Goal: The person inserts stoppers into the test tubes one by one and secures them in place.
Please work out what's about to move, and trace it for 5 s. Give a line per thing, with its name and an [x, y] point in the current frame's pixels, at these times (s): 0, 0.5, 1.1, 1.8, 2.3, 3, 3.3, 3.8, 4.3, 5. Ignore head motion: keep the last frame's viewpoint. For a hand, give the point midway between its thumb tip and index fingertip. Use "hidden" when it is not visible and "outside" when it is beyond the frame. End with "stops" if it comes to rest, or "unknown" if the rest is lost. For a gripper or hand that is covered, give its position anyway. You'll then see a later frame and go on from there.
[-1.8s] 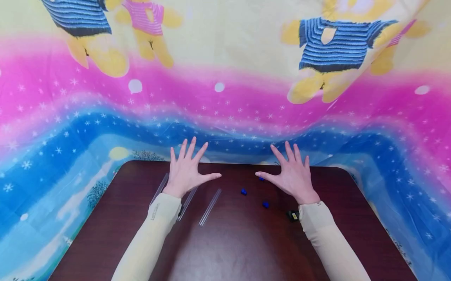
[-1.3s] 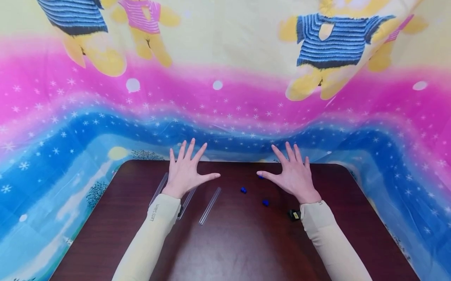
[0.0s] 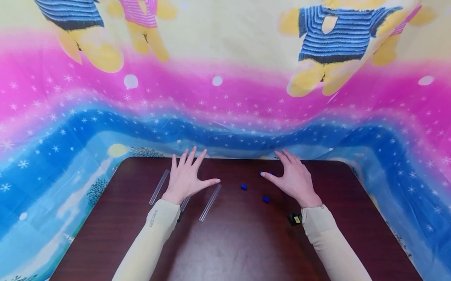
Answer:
clear test tube: [210, 203] [210, 203] [210, 203] [210, 203] [210, 203] [210, 203] [210, 203] [211, 203] [211, 203] [214, 192]
left hand: [214, 164] [217, 172] [219, 185] [218, 195] [216, 200] [213, 203] [213, 204] [212, 205] [211, 203] [213, 195]
right hand: [272, 163] [271, 168] [270, 175] [268, 186] [268, 195] [269, 203] [268, 203] [267, 201] [267, 200] [268, 197]

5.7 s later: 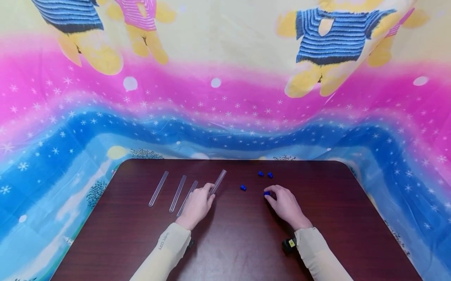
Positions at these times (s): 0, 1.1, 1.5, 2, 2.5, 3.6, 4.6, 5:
clear test tube: [214, 190] [220, 187] [223, 187] [224, 188] [226, 189] [229, 190] stops
small blue stopper: [266, 193] [265, 184] [263, 179] [260, 173] [255, 171] [250, 170] [246, 174] [246, 173]
left hand: [216, 191] [222, 188] [225, 188] [227, 189] [228, 191] [230, 192] stops
right hand: [267, 194] [266, 185] [264, 180] [262, 175] [258, 172] [253, 172] [249, 174] [246, 176]

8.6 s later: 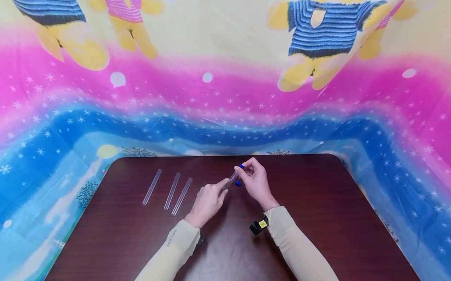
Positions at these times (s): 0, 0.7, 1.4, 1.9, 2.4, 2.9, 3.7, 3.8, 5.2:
clear test tube: [228, 185] [226, 186] [223, 182] [222, 184] [219, 187] [217, 189] [215, 195] stops
small blue stopper: [242, 166] [240, 166] [233, 164] [231, 165] [227, 167] [224, 170] [221, 176] [221, 177] [221, 180]
left hand: [231, 187] [230, 188] [225, 186] [224, 187] [221, 189] [219, 191] [218, 197] stops
right hand: [241, 168] [239, 168] [242, 164] [242, 166] [243, 169] [243, 171] [237, 181] stops

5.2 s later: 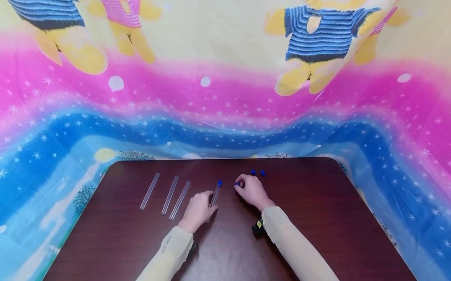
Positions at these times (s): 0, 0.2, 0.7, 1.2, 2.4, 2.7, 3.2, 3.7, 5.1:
clear test tube: [180, 200] [180, 200] [180, 200] [180, 200] [181, 200] [181, 200] [182, 197] [185, 193] [191, 187]
small blue stopper: [236, 184] [236, 184] [237, 181] [239, 180] [242, 178] stops
left hand: [217, 200] [217, 198] [213, 195] [205, 194] [182, 197] [181, 200] [181, 200] [185, 195] [193, 188]
right hand: [237, 186] [237, 185] [238, 182] [239, 180] [243, 177] stops

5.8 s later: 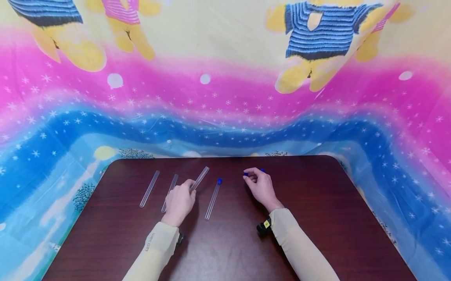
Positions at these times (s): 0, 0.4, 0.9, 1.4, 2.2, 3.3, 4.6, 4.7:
clear test tube: [195, 186] [197, 185] [200, 184] [202, 184] [205, 184] [208, 186] stops
left hand: [197, 187] [199, 187] [204, 186] [204, 188] [206, 188] [208, 190] stops

